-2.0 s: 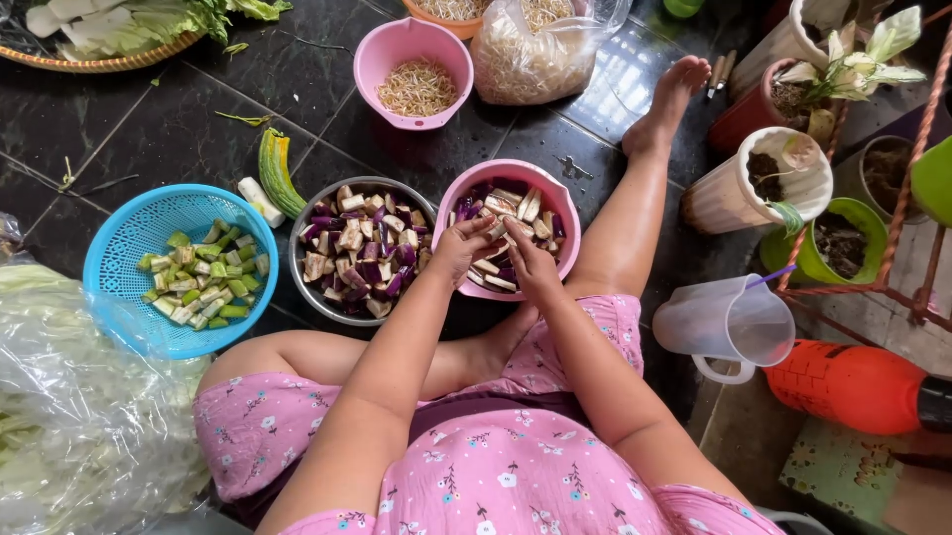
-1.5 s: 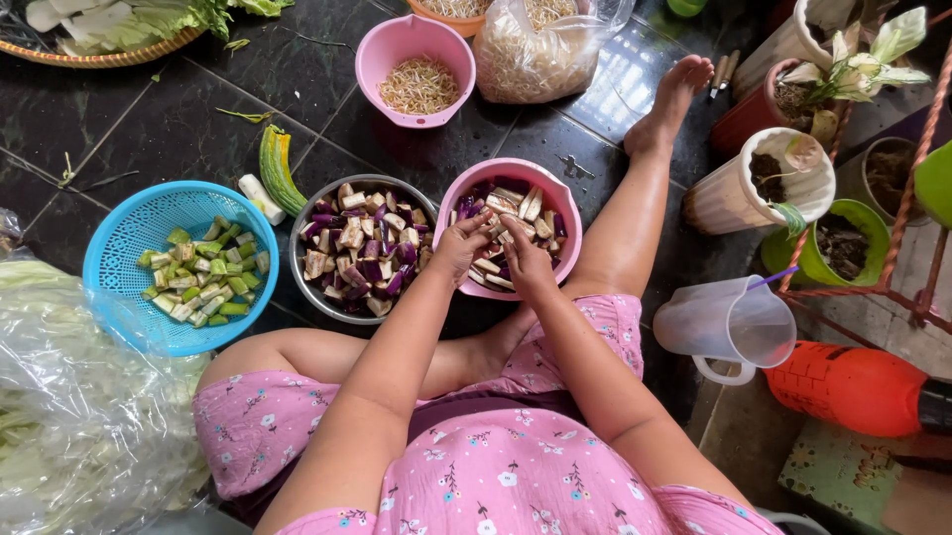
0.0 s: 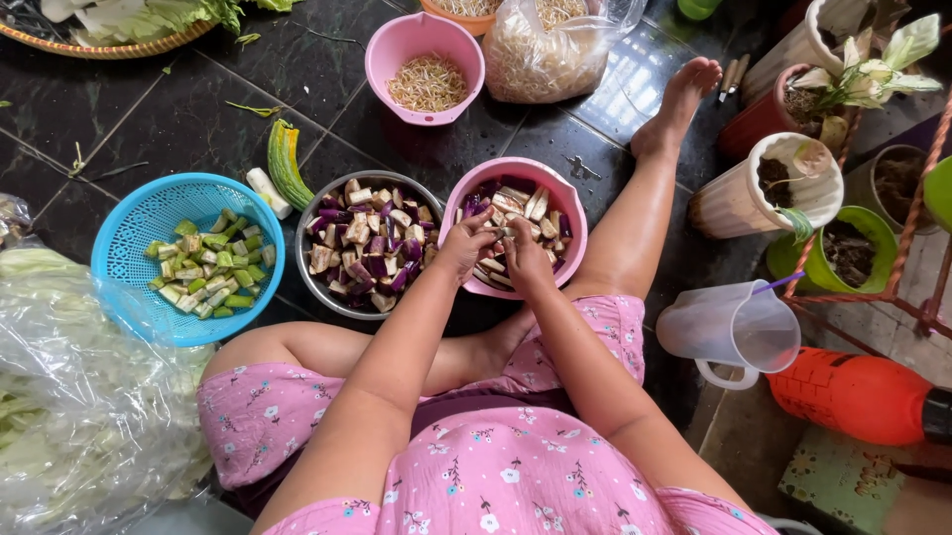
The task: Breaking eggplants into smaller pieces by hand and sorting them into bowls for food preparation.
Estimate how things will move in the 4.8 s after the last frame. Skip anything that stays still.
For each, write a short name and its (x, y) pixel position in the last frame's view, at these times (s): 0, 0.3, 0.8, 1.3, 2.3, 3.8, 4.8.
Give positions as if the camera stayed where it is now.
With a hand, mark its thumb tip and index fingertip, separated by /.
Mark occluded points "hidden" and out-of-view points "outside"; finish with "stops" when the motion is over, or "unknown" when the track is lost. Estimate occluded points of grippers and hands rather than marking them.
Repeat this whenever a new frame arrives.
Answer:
small paring knife: (500, 229) (504, 229) hidden hidden (582, 193) (521, 213) (518, 215)
purple eggplant strip: (492, 227) (492, 229) (430, 245) (369, 236) hidden hidden hidden
left hand: (497, 235)/(493, 207) (501, 236)/(486, 205) (444, 255)/(432, 220) (381, 246)/(379, 233) (508, 232)/(501, 226) (506, 212)/(508, 207) (503, 212)/(504, 210)
right hand: (503, 237)/(507, 221) (505, 239)/(511, 224) (483, 225)/(492, 213) (406, 240)/(411, 211) (571, 216)/(572, 203) (526, 230)/(525, 201) (516, 228)/(519, 205)

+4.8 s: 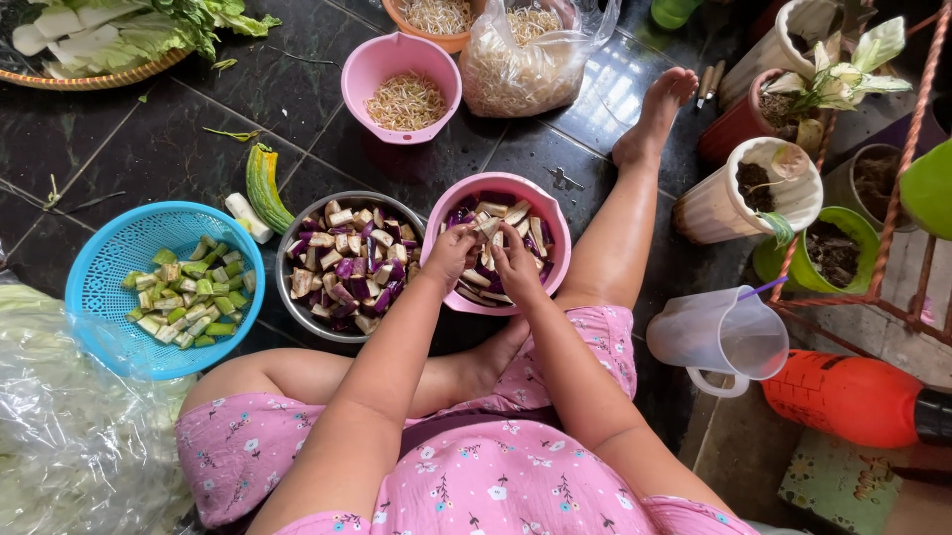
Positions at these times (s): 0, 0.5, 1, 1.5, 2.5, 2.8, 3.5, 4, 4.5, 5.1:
small paring knife: (494, 233) (495, 233) (486, 237) (489, 236) (509, 227) (517, 223) (548, 193) (528, 211) (487, 222) (488, 222)
purple eggplant strip: (485, 230) (488, 230) (485, 235) (482, 239) (471, 236) (426, 209) hidden hidden hidden hidden
left hand: (480, 230)/(481, 229) (480, 235)/(485, 229) (481, 234)/(488, 224) (482, 234)/(482, 231) (451, 213)/(480, 220) (437, 209)/(432, 190) (463, 229)/(468, 223) (487, 233)/(484, 226) (475, 214)/(470, 210) (479, 219)/(473, 211)
right hand: (493, 247)/(495, 224) (492, 247)/(498, 217) (490, 247)/(494, 218) (493, 246)/(497, 224) (479, 264)/(489, 212) (516, 235)/(531, 196) (541, 220)/(553, 194) (533, 220)/(536, 193) (495, 237)/(500, 203) (494, 236)/(496, 206)

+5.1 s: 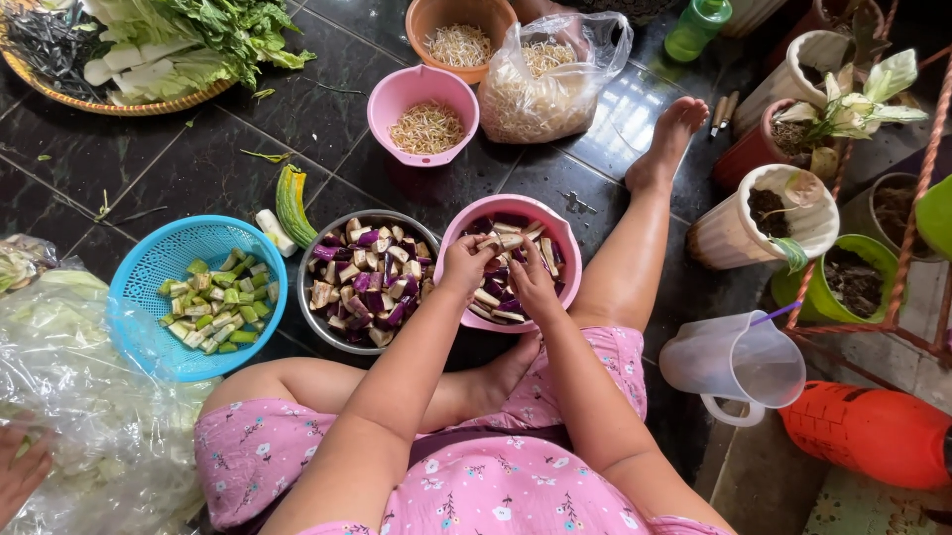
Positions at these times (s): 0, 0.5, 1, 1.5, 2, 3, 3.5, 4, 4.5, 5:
small paring knife: (507, 248) (503, 247) (502, 241) (500, 239) (497, 237) hidden hidden (569, 233) (539, 238) (508, 243)
purple eggplant strip: (488, 244) (489, 247) (488, 249) (494, 253) (492, 254) (375, 261) hidden hidden hidden hidden
left hand: (498, 244)/(493, 236) (497, 248)/(493, 239) (496, 248)/(495, 241) (500, 254)/(496, 248) (502, 254)/(497, 249) (391, 262)/(387, 253) (374, 266)/(369, 252) (489, 252)/(486, 252) (479, 244)/(491, 237) (492, 237)/(498, 240)
right hand: (512, 261)/(515, 233) (507, 260)/(512, 243) (511, 258)/(513, 238) (510, 255)/(511, 245) (509, 256)/(507, 247) (457, 272)/(457, 259) (441, 251)/(438, 235) (566, 244)/(566, 238) (537, 244)/(535, 230) (521, 255)/(524, 226)

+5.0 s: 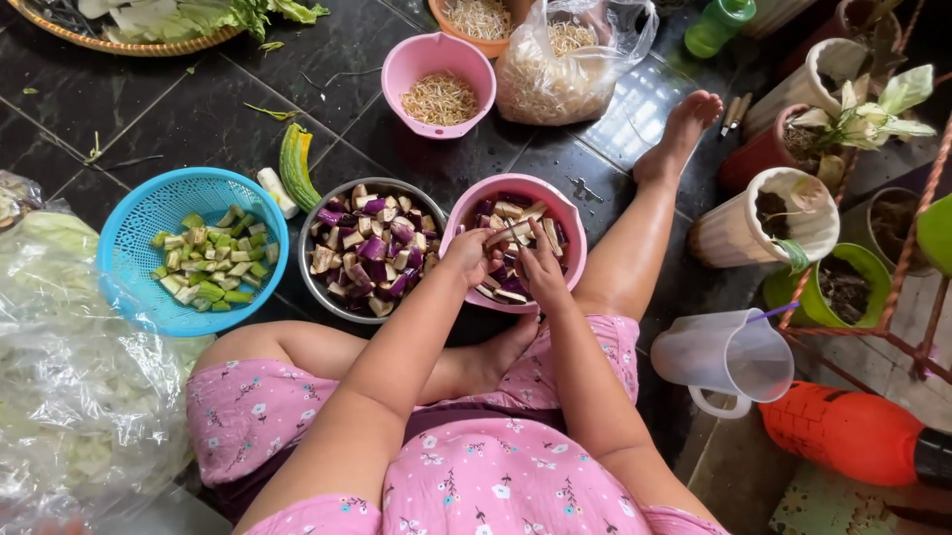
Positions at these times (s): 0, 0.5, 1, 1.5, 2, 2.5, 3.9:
purple eggplant strip: (500, 235) (500, 236) (500, 233) (501, 232) (503, 234) (504, 232) (414, 223)
left hand: (498, 226)/(504, 229) (505, 228)/(505, 234) (507, 231)/(512, 233) (508, 234)/(513, 237) (507, 235)/(506, 239) (509, 235)/(503, 239) (428, 209)/(429, 212)
right hand: (527, 247)/(532, 217) (521, 246)/(527, 214) (520, 244)/(528, 219) (521, 242)/(524, 223) (520, 242)/(524, 231) (520, 243)/(522, 230) (506, 237)/(510, 230)

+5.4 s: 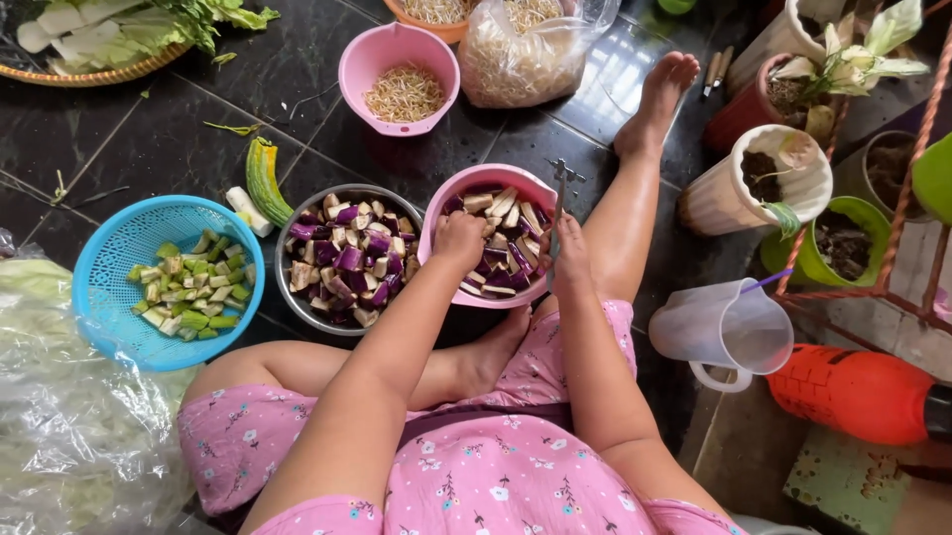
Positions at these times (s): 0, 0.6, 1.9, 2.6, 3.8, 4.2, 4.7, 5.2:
small paring knife: (558, 208) (483, 228) (479, 227) (478, 229) (481, 223) (482, 228) hidden hidden
purple eggplant strip: hidden (471, 224) (473, 226) (471, 226) (473, 224) (473, 223) (474, 225) (403, 234)
left hand: (483, 239)/(481, 233) (476, 218)/(469, 222) (475, 228)/(472, 225) (476, 227)/(474, 224) (479, 229)/(478, 226) (479, 229)/(476, 228) (481, 228)/(477, 228) (420, 226)/(416, 223)
right hand: (561, 216)/(551, 214) (496, 239)/(491, 217) (485, 241)/(486, 220) (484, 239)/(488, 217) (492, 234)/(496, 219) (488, 236)/(492, 223) (493, 239)/(498, 221) (480, 236)/(492, 228)

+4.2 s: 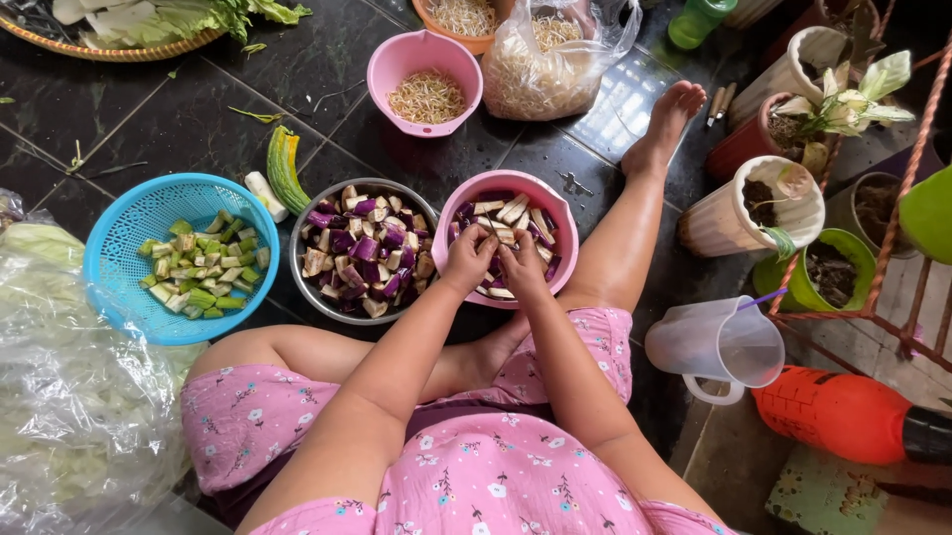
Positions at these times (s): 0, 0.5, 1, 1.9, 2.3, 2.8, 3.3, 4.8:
small paring knife: (497, 238) hidden hidden hidden (574, 215) (569, 213) (547, 224) (516, 220)
purple eggplant strip: (489, 232) (492, 233) (425, 236) hidden hidden hidden hidden hidden
left hand: (495, 238)/(492, 236) (498, 237)/(494, 236) (442, 230)/(439, 226) (384, 238)/(373, 216) (515, 223)/(519, 211) (522, 240)/(524, 230) (514, 228)/(518, 232) (510, 232)/(512, 227)
right hand: (502, 246)/(507, 234) (508, 249)/(514, 232) (497, 245)/(508, 237) (460, 268)/(455, 239) (573, 230)/(569, 226) (569, 229)/(562, 218) (531, 245)/(544, 214) (524, 239)/(519, 215)

